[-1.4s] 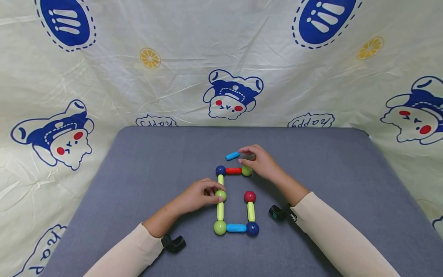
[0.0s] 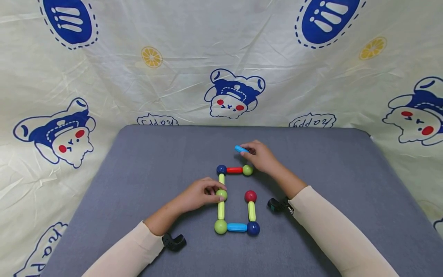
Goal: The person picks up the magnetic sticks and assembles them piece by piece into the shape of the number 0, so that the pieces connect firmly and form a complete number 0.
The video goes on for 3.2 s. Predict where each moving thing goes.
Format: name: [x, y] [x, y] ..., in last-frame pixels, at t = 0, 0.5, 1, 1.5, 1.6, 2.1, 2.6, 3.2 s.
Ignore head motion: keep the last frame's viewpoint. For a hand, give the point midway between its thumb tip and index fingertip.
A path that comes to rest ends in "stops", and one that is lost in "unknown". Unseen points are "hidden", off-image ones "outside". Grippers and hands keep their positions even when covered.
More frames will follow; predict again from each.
light blue magnetic stick: [242, 150] [247, 161] [249, 180] [250, 183] [250, 182] [249, 182] [250, 182] [245, 172]
multicolored magnetic stick and ball assembly: [236, 199] [236, 199] [236, 199] [236, 199] [237, 198] [237, 198] [236, 198] [232, 186]
right hand: [248, 151] [254, 161] [257, 177] [259, 176] [258, 174] [256, 172] stops

